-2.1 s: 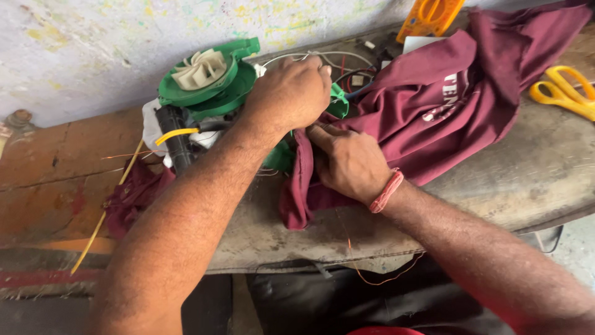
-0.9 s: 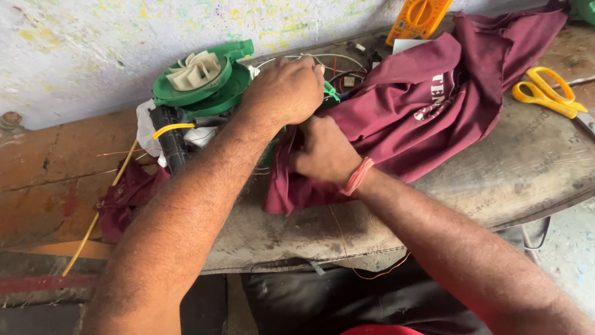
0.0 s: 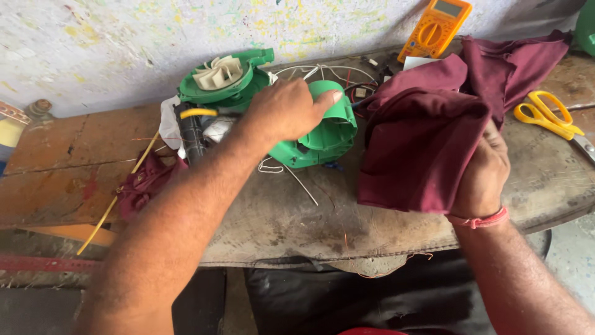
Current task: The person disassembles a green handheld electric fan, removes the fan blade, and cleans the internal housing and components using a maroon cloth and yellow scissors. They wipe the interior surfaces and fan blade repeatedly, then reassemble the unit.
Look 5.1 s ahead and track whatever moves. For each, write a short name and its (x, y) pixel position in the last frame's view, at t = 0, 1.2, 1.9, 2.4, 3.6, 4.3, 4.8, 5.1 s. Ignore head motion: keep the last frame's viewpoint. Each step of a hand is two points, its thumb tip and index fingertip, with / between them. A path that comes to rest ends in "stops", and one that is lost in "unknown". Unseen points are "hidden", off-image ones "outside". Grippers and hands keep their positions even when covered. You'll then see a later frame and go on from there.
large maroon cloth with white lettering: (446, 121) (432, 107) (442, 101) (442, 104) (442, 101) (440, 100) (445, 103) (450, 102)
left hand: (332, 98)/(300, 107) (297, 110)/(295, 44) (303, 98)/(301, 51) (306, 108)/(307, 61) (299, 105)/(306, 93) (298, 105)/(306, 93) (296, 111)/(307, 95) (299, 112)/(311, 98)
right hand: (466, 125)/(458, 109) (325, 133)/(323, 97) (423, 92)/(420, 97) (338, 103)/(351, 104) (387, 112)/(387, 112) (357, 130)/(359, 106) (383, 110)/(376, 98) (358, 134)/(359, 124)

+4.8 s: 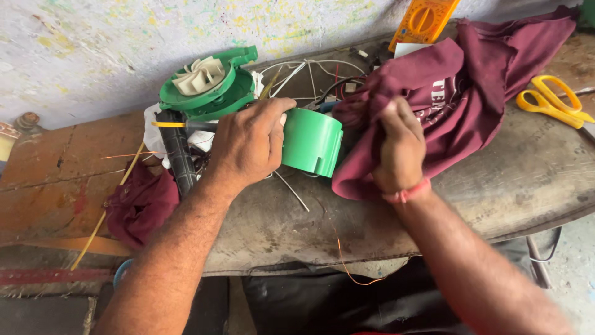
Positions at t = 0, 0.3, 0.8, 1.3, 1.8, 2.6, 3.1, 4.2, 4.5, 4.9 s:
green plastic fan housing with handle: (301, 140) (306, 142) (305, 147) (294, 144) (292, 126) (292, 135) (326, 167) stops
large maroon cloth with white lettering: (442, 102) (447, 101) (450, 101) (446, 103) (443, 106) (448, 106) (452, 103) (439, 95) (439, 90) (432, 89)
left hand: (280, 119)/(291, 101) (283, 120)/(295, 104) (326, 171)/(290, 116) (319, 197)/(299, 111) (314, 163)/(297, 131) (303, 183)/(272, 120) (320, 206)/(303, 130) (324, 179)/(312, 148) (323, 176)/(309, 141) (325, 176)/(310, 143)
right hand: (375, 112)/(367, 99) (350, 137)/(350, 127) (388, 122)/(380, 129) (382, 127)/(372, 128) (337, 135)/(340, 119) (456, 117)/(452, 108) (378, 132)/(380, 118) (320, 138)/(314, 134) (354, 150)/(335, 144) (335, 147)/(312, 139)

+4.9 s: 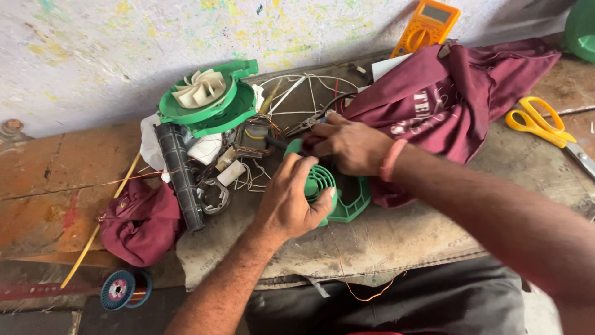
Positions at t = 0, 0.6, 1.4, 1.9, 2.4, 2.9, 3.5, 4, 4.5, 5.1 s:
green plastic fan housing with handle: (327, 183) (328, 183) (330, 183) (327, 185) (314, 149) (330, 154) (330, 171) (324, 168) (324, 169) (328, 169)
large maroon cloth with white lettering: (435, 108) (442, 114) (438, 111) (450, 122) (466, 130) (454, 127) (451, 132) (443, 129) (439, 128) (435, 126)
left hand: (331, 192)/(316, 157) (331, 192)/(315, 158) (332, 192)/(318, 159) (328, 184)/(317, 160) (315, 185)/(295, 154) (329, 179)/(328, 156) (347, 138)/(360, 100) (347, 133)/(357, 101) stops
right hand: (337, 161)/(314, 152) (352, 169)/(328, 157) (323, 151)/(324, 144) (388, 217)/(365, 194) (409, 166)/(421, 146) (335, 187)/(342, 151) (371, 170)/(363, 162) (307, 222)/(317, 171) (324, 244)/(334, 180) (373, 189)/(367, 177)

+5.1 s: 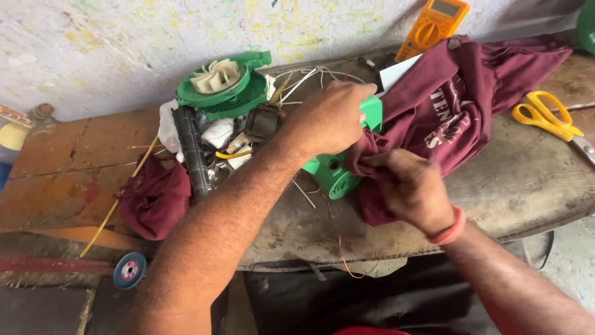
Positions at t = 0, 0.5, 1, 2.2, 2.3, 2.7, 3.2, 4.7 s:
green plastic fan housing with handle: (339, 154) (343, 154) (345, 155) (346, 153) (346, 152) (342, 149) (342, 146) (346, 144)
large maroon cloth with white lettering: (444, 112) (457, 111) (457, 113) (457, 111) (456, 110) (449, 118) (445, 114) (449, 118)
right hand: (382, 173)/(376, 161) (338, 186)/(354, 148) (342, 186)/(351, 142) (401, 168)/(403, 155) (422, 156)/(421, 159) (306, 193)/(317, 157) (348, 217)/(339, 195) (329, 192)/(322, 157)

